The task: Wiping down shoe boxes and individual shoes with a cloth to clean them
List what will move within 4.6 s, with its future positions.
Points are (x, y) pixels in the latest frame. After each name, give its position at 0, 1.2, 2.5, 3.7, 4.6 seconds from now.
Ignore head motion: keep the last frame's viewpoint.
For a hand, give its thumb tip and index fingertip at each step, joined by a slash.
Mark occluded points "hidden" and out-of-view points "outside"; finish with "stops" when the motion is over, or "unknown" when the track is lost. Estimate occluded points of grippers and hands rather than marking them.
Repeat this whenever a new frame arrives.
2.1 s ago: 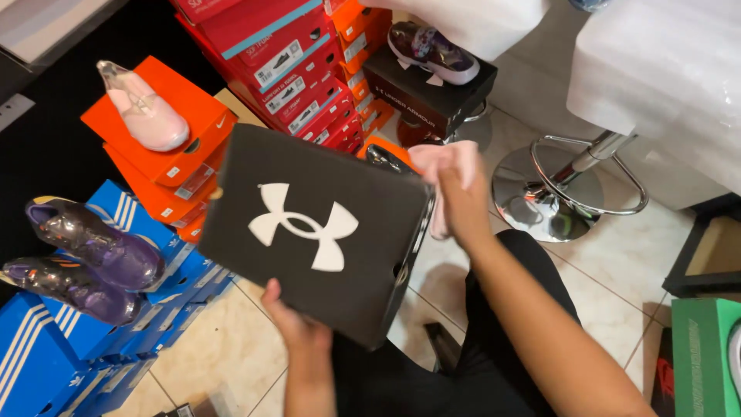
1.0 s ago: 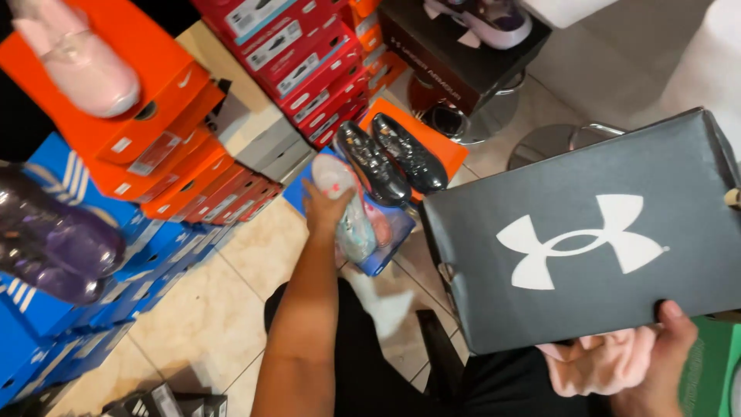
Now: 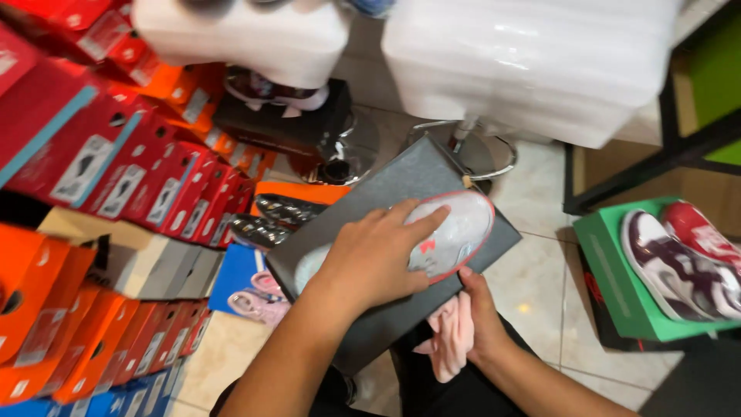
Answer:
pink cleaning cloth: (449, 336) (487, 234) (470, 193) (370, 197) (571, 294)
black Under Armour sneaker box: (394, 249) (492, 184) (465, 158) (449, 158) (449, 158)
gray sneaker with coral sole: (405, 246) (512, 168) (477, 137) stops
black Under Armour sandal box with red price sticker: (284, 118) (284, 118) (284, 118) (284, 118) (425, 276)
plastic-wrapped slide sandal with multicolor strap: (278, 89) (278, 89) (278, 89) (278, 89) (369, 257)
left hand: (414, 279)/(438, 209) (485, 211)/(482, 170) (461, 209)/(455, 186) (321, 246)/(309, 237) (338, 335)/(326, 298)
right hand: (466, 270)/(433, 287) (523, 199)/(512, 206) (497, 169)/(478, 186) (360, 154)/(359, 184) (516, 250)/(508, 260)

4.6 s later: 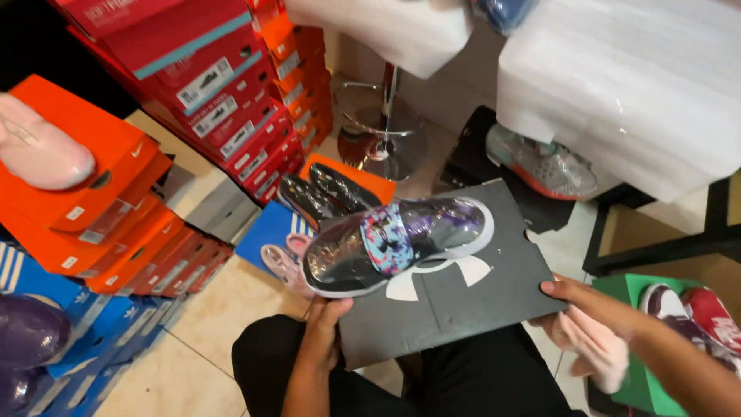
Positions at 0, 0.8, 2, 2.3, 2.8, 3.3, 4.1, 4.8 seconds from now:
pink cleaning cloth: (591, 345) (472, 261) (495, 307) (468, 299) (487, 276) (487, 325) (463, 392) (477, 320)
black Under Armour sandal box with red price sticker: (446, 278) (455, 321) (501, 357) (500, 349) (535, 319) stops
plastic-wrapped slide sandal with multicolor strap: (396, 246) (421, 289) (456, 347) (452, 347) (429, 300) (433, 350) (360, 296) (399, 288)
left hand: (344, 304)/(342, 270) (372, 340)/(363, 288) (385, 337)/(368, 290) (389, 367)/(376, 304) (397, 315)/(366, 261) (404, 320)/(392, 270) (310, 268)/(322, 258) (369, 298)/(378, 258)
right hand: (545, 283)/(532, 295) (475, 306)/(450, 236) (515, 348)/(469, 282) (485, 330)/(452, 282) (477, 317)/(480, 246) (498, 360)/(478, 271) (476, 402)/(448, 354) (485, 354)/(475, 269)

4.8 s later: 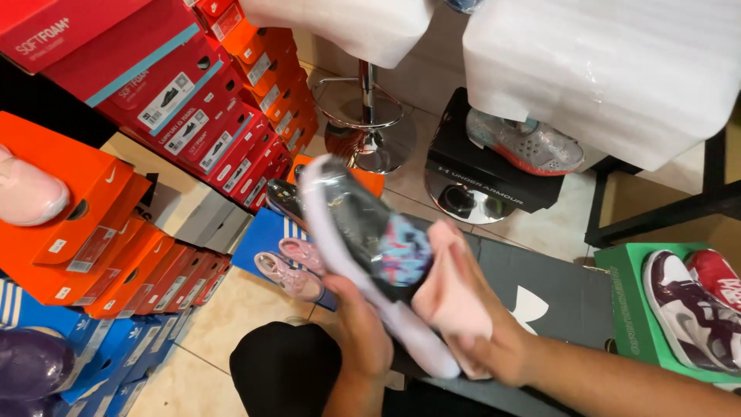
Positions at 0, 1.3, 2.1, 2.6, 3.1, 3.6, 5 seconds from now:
pink cleaning cloth: (452, 295) (460, 252) (455, 339) (494, 251) (437, 269) (472, 262) (477, 230)
plastic-wrapped slide sandal with multicolor strap: (376, 264) (449, 334) (360, 262) (460, 327) (405, 299) (413, 285) (432, 311)
left hand: (336, 283)/(347, 238) (467, 328)/(424, 250) (347, 280)/(298, 234) (458, 358)/(448, 281) (393, 312)/(357, 248) (434, 327)/(368, 253) (403, 358)/(473, 287)
right hand: (460, 331)/(447, 239) (479, 292)/(455, 233) (448, 394)/(404, 365) (498, 242)/(463, 216) (444, 306)/(437, 233) (479, 272)/(470, 229) (488, 200)/(455, 208)

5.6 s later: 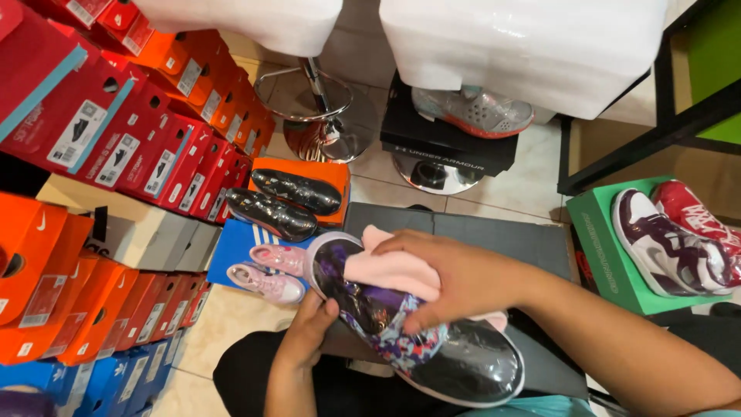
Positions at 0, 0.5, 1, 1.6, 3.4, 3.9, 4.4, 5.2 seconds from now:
pink cleaning cloth: (394, 271) (407, 301) (472, 266) (476, 268) (515, 241) (480, 193) (491, 229) (450, 331)
black Under Armour sandal box with red price sticker: (457, 295) (468, 304) (432, 307) (451, 326) hidden (386, 291) (345, 267) (296, 250)
plastic-wrapped slide sandal with multicolor strap: (411, 324) (431, 343) (414, 342) (425, 341) hidden hidden (330, 345) (316, 300)
left hand: (336, 304)/(345, 277) (356, 351)/(358, 309) (338, 375)/(340, 335) (363, 391)/(355, 327) unknown
right hand: (414, 328)/(380, 261) (440, 351)/(391, 293) (476, 266)/(440, 233) (461, 270)/(429, 243) (488, 207)/(486, 218) (504, 228)/(483, 199) (502, 261)/(501, 232) (468, 304)/(457, 315)

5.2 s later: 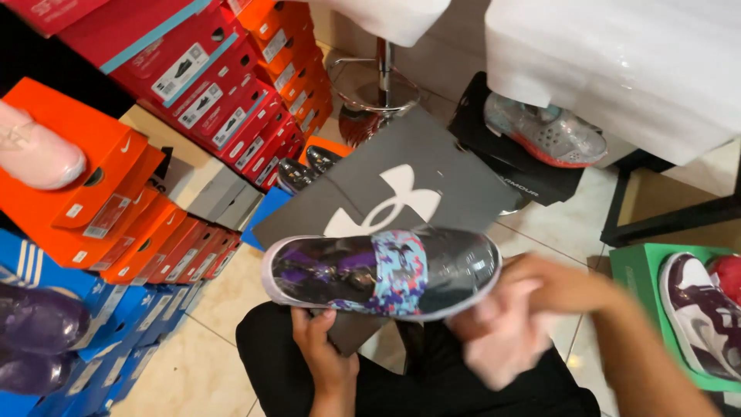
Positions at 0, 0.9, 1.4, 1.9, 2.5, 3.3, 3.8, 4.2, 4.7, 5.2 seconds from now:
pink cleaning cloth: (504, 334) (475, 230) (462, 226) (484, 191) (476, 184) (501, 214) (516, 143) (516, 162) (565, 168) (375, 101)
black Under Armour sandal box with red price sticker: (388, 214) (472, 211) (449, 226) (443, 222) (445, 209) (470, 251) (453, 236) (466, 232) (505, 259) (489, 269)
plastic-wrapped slide sandal with multicolor strap: (382, 273) (390, 313) (397, 342) (397, 342) (392, 380) (294, 223) (462, 233) (463, 222) (504, 271) (497, 276)
left hand: (326, 321)/(313, 278) (389, 280)/(381, 242) (387, 294)/(361, 255) (396, 320)/(406, 323) outside/(399, 342) (352, 302)/(250, 240) (479, 272)/(427, 199) (457, 270)/(441, 197) (462, 329)/(459, 267) (470, 343)/(463, 277)
right hand: (526, 311)/(514, 318) (441, 244)/(435, 189) (429, 219)/(408, 172) (432, 160)/(432, 151) (429, 159)/(425, 151) (429, 160)/(421, 149) (500, 117)/(503, 105) (505, 166)/(502, 148) (566, 188)/(552, 147) (441, 132)/(427, 80)

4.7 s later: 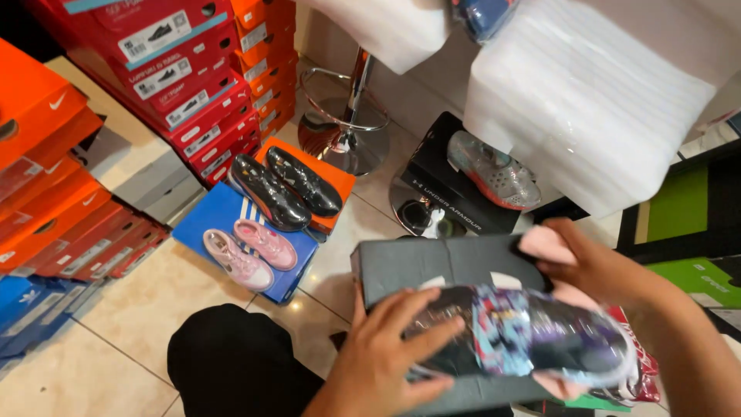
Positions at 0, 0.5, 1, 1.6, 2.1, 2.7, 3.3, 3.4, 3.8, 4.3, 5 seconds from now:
pink cleaning cloth: (548, 249) (411, 146) (430, 226) (370, 325) (350, 284) (352, 290) (354, 296) (333, 299) (231, 300) (277, 235) (288, 202)
black Under Armour sandal box with red price sticker: (475, 319) (479, 327) (474, 324) (485, 314) (484, 321) (472, 319) (478, 335) (472, 332) (414, 247) (346, 145) (348, 91)
plastic-wrapped slide sandal with multicolor strap: (509, 334) (504, 338) (451, 341) (451, 341) (451, 341) (490, 319) (505, 323) (473, 322) (409, 241) (348, 125) (343, 71)
left hand: (444, 381)/(458, 320) (451, 397)/(463, 331) (381, 245)/(378, 211) (397, 368)/(395, 378) (342, 284)/(340, 298) (426, 367)/(425, 298) (435, 373)/(436, 293) (417, 368)/(401, 273) (179, 275)/(165, 256) (275, 177)/(250, 156) (296, 168)/(288, 158)
right hand: (546, 267)/(539, 228) (463, 190)/(466, 142) (414, 242)/(404, 206) (408, 258)/(387, 234) (396, 270)/(402, 271) (499, 200)/(492, 188) (557, 299)/(536, 320) (556, 301)/(530, 326) (496, 249)/(472, 264) (413, 156)/(398, 171) (386, 104)/(376, 111)

